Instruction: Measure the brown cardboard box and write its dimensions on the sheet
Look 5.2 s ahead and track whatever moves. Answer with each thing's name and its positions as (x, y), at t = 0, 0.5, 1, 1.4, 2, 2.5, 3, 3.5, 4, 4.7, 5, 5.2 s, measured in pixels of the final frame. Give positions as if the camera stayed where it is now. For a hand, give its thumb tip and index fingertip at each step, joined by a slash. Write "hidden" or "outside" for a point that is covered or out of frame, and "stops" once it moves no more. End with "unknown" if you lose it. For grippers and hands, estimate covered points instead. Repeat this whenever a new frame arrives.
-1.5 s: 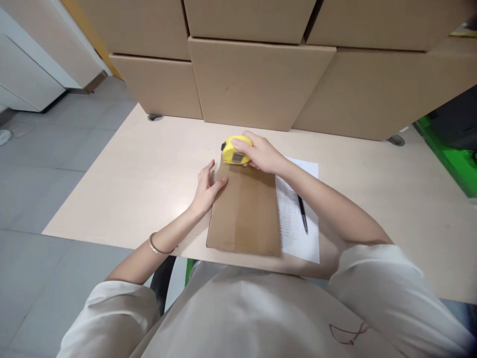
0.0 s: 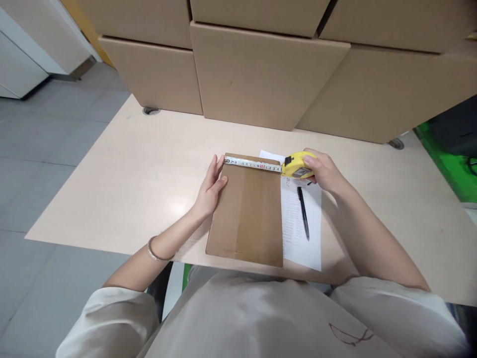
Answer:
small brown cardboard box: (248, 209) (248, 209) (246, 198) (241, 197) (241, 198) (243, 206) stops
yellow tape measure: (299, 165) (253, 144) (288, 139) (331, 205) (328, 212) (197, 161) (197, 163) (307, 178) (313, 179) (313, 180) (262, 172) (215, 177)
left hand: (226, 178)/(217, 152) (214, 188)/(210, 160) (204, 228)/(194, 198) (178, 160)/(196, 155) (206, 182)/(197, 161) (208, 194)/(200, 166) (207, 193)/(199, 164) (206, 194)/(197, 165) (206, 193)/(197, 164) (206, 193)/(193, 165) (206, 193)/(200, 170) (208, 194)/(204, 172)
right hand: (298, 155)/(303, 167) (242, 142)/(247, 152) (282, 128)/(279, 142) (332, 199)/(311, 192) (328, 214)/(314, 205) (181, 156)/(202, 156) (178, 161)/(201, 160) (306, 168)/(306, 177) (312, 169)/(312, 179) (313, 169)/(311, 181) (254, 171)/(264, 171) (208, 184)/(217, 170)

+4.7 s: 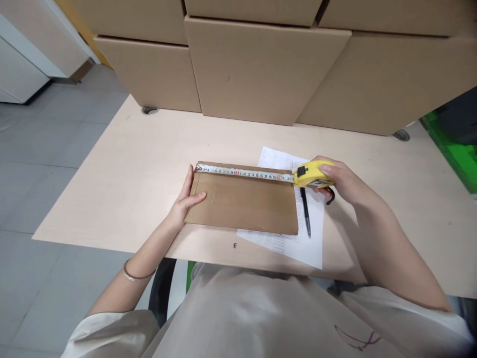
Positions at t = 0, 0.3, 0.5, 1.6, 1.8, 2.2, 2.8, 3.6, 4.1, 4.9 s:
yellow tape measure: (314, 174) (262, 168) (215, 174) (251, 184) stops
black pen: (306, 211) (306, 211) (306, 211) (306, 211) (306, 211) (316, 207) (350, 233) (341, 232) stops
white printed paper sheet: (301, 209) (301, 209) (301, 209) (302, 205) (301, 198) (306, 197) stops
left hand: (206, 190)/(192, 163) (206, 191)/(200, 167) stops
right hand: (314, 163)/(313, 175) (253, 167)/(264, 166) (207, 182)/(216, 166) (303, 180)/(308, 170) (294, 173)/(297, 162) (304, 195)/(310, 208) (304, 228)/(319, 228) (298, 231)/(310, 235) (298, 232)/(311, 236) (302, 231)/(313, 237)

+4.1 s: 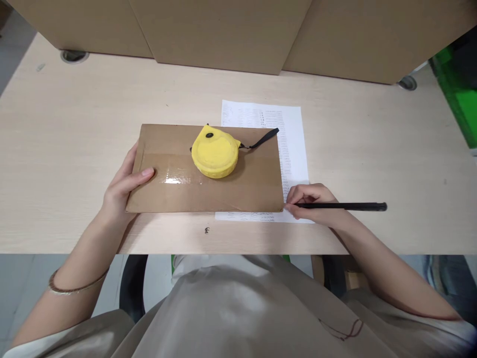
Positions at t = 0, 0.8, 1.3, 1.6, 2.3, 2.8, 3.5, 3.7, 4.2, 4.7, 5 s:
small brown cardboard box: (206, 170) (207, 170) (207, 170) (207, 170) (207, 169) (209, 171) (213, 172) (216, 171) (193, 144) (210, 142) (228, 165)
yellow tape measure: (215, 152) (215, 152) (215, 152) (215, 152) (215, 152) (215, 152) (247, 136) (303, 123) (354, 24) (279, 46) (264, 49)
black pen: (337, 206) (339, 207) (341, 207) (342, 208) (346, 203) (291, 163) (286, 176) stops
left hand: (156, 166)/(153, 138) (154, 167)/(152, 137) (154, 167)/(153, 138) (153, 167)/(151, 138) (154, 166)/(152, 137) (154, 166)/(153, 139) (134, 154)/(146, 144) (140, 155)/(136, 148) (50, 152)/(118, 151) unknown
right hand: (280, 208)/(296, 211) (285, 208)/(298, 212) (285, 207)/(298, 212) (286, 207)/(300, 212) (285, 207)/(303, 209) (280, 171)/(305, 185) (229, 165)/(250, 135) (273, 142)/(304, 130) (353, 11)/(293, 51) (278, 1)/(242, 49) (277, 0)/(250, 47)

